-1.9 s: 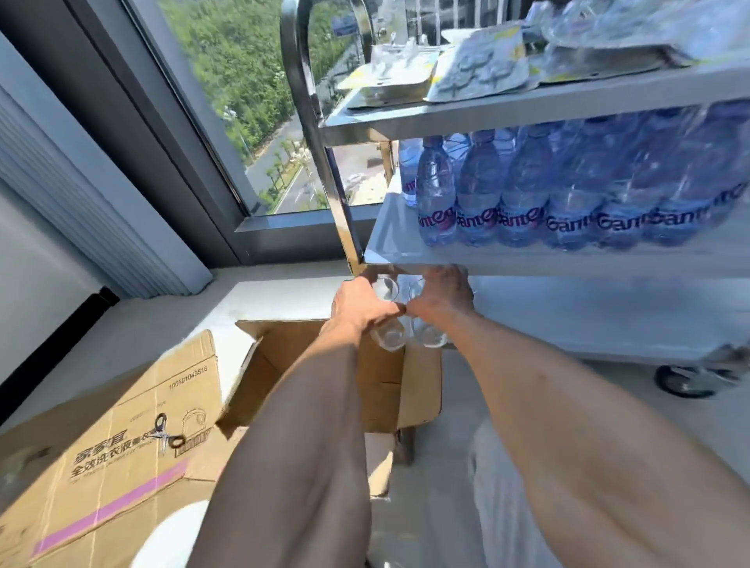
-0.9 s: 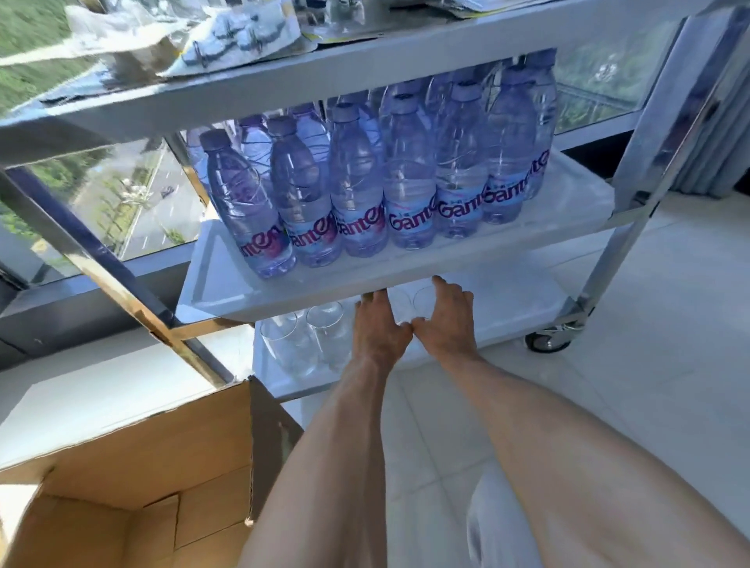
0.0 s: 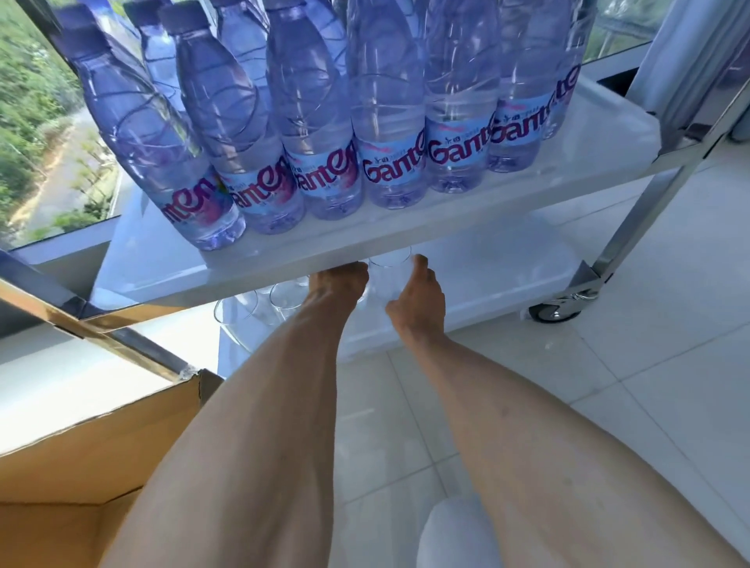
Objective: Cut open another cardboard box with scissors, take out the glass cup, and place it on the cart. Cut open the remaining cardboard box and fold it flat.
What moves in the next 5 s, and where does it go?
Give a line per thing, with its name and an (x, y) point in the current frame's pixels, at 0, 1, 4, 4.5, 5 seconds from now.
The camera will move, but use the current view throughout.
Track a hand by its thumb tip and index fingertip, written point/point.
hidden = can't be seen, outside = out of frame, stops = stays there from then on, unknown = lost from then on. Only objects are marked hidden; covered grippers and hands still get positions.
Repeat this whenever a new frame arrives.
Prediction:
clear glass cup: (390, 276) (351, 292) (347, 311) stops
small brown cardboard box: (82, 486) (82, 486) hidden outside (26, 530)
left hand: (358, 261)/(348, 253) (324, 306)/(300, 262) unknown
right hand: (401, 303)/(414, 262) (365, 325)/(374, 285) unknown

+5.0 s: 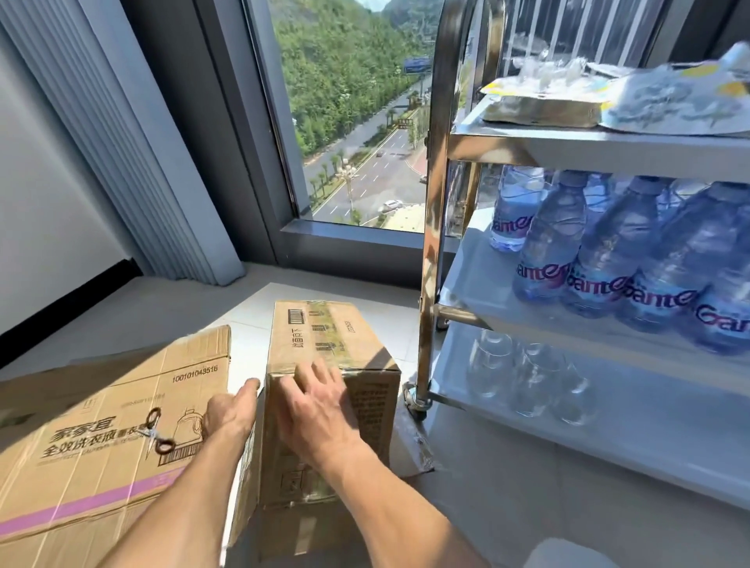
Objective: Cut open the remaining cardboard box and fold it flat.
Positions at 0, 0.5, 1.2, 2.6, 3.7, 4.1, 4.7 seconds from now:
small brown cardboard box: (328, 398) (330, 416) (326, 439) stops
left hand: (253, 379)/(253, 409) (273, 376)/(276, 390) (331, 565)/(325, 567) outside (421, 450)/(402, 447) (233, 490)/(221, 484) (151, 372)/(140, 371)
right hand: (281, 401)/(288, 393) (329, 379)/(329, 373) outside unknown

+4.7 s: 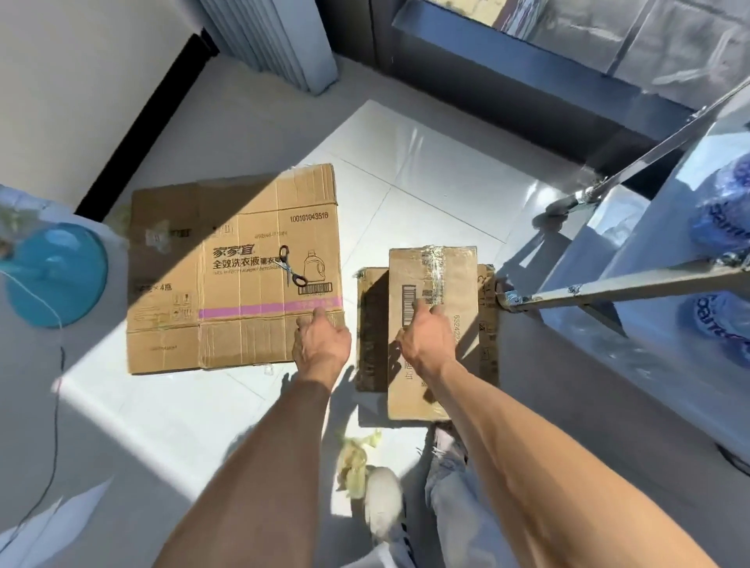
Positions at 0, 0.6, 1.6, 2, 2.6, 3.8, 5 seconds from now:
black-handled scissors: (287, 268) (287, 268) (299, 256) (419, 243) (435, 251) (427, 352) (431, 374)
left hand: (337, 329)/(323, 315) (313, 291)/(306, 285) (284, 296)/(278, 291) (384, 298)/(376, 275) (396, 320)/(399, 285) (403, 335)/(397, 288) (407, 392)/(397, 355)
right hand: (407, 332)/(417, 308) (335, 291)/(342, 280) (300, 263)/(308, 261) (426, 261)/(424, 262) (446, 266)/(441, 264) (424, 362)/(426, 364) (438, 387)/(438, 387)

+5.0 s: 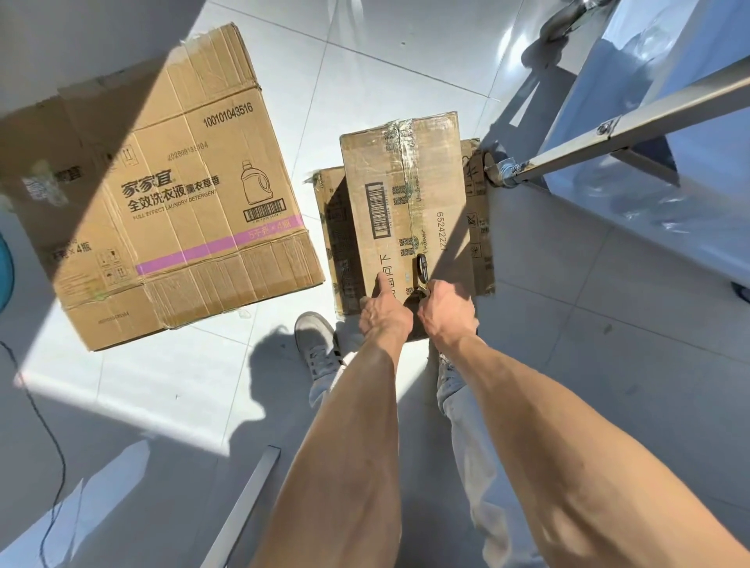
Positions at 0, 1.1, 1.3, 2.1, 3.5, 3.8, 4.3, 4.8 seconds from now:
black-handled scissors: (422, 285) (420, 287) (420, 302) (469, 359) (473, 349) (476, 358) (459, 349) (466, 333)
left hand: (396, 311)/(377, 270) (399, 326)/(380, 281) (397, 327)/(378, 281) (424, 325)/(379, 287) (437, 304)/(432, 320) (446, 305)/(432, 295) (439, 308)/(438, 308) (448, 300)/(437, 297)
right hand: (432, 299)/(433, 297) (428, 306)/(424, 303) (427, 320)/(423, 321) (462, 379)/(463, 377) (472, 363)/(470, 363) (470, 370)/(468, 372) (457, 366)/(458, 368) (451, 359)/(502, 324)

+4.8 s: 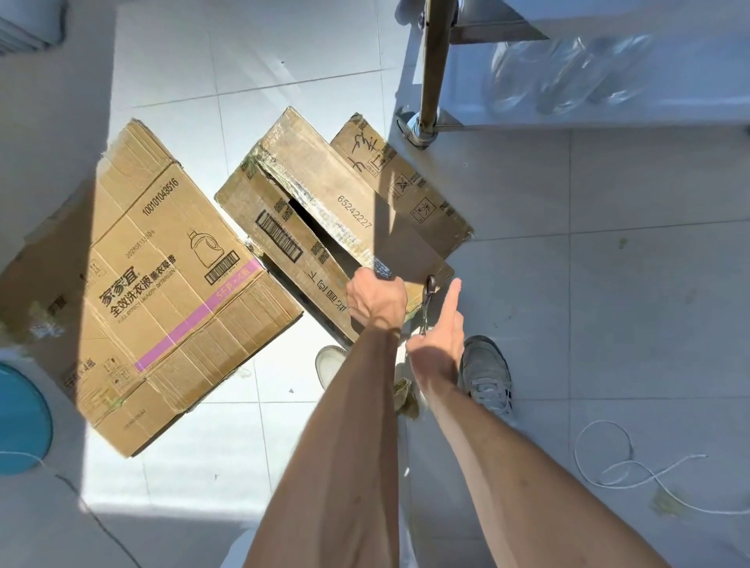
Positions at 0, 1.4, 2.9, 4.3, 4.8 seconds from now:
small brown cardboard box: (334, 225) (331, 234) (304, 226) (326, 329) (367, 338)
black-handled scissors: (427, 307) (423, 332) (418, 261) (315, 200) (450, 219)
left hand: (393, 280)/(382, 281) (390, 295)/(386, 297) (359, 267)/(334, 264) (325, 389)/(315, 345) (371, 323)/(369, 294)
right hand: (423, 341)/(459, 282) (427, 344)/(443, 344) (421, 282)/(431, 278) (340, 239)/(337, 209) (460, 260)/(468, 227)

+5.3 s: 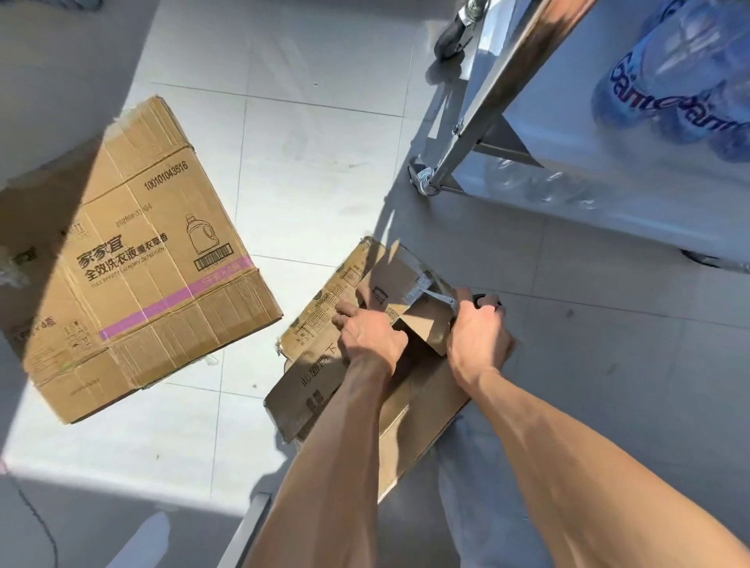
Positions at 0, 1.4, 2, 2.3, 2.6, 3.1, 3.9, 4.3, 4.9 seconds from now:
small brown cardboard box: (387, 363) (360, 374) (350, 359) (352, 352) (350, 355) (353, 351) (356, 347) (354, 348) (361, 350)
black-handled scissors: (457, 302) (433, 292) (413, 267) (424, 239) (428, 230) (499, 157) (492, 132) (515, 127) (435, 210)
left hand: (393, 332)/(356, 307) (349, 344)/(325, 305) (348, 333)/(328, 306) (369, 332)/(342, 309) (368, 337)/(349, 313) (365, 342)/(377, 328) (361, 345)/(372, 357) (362, 333)/(374, 349) (362, 361)/(368, 354)
right hand: (469, 326)/(464, 301) (449, 314)/(438, 286) (414, 283)/(423, 283) (414, 243)/(426, 261) (423, 244)/(432, 250) (492, 169)/(493, 177) (495, 151)/(505, 131) (469, 165)/(505, 128) (470, 189)/(478, 161)

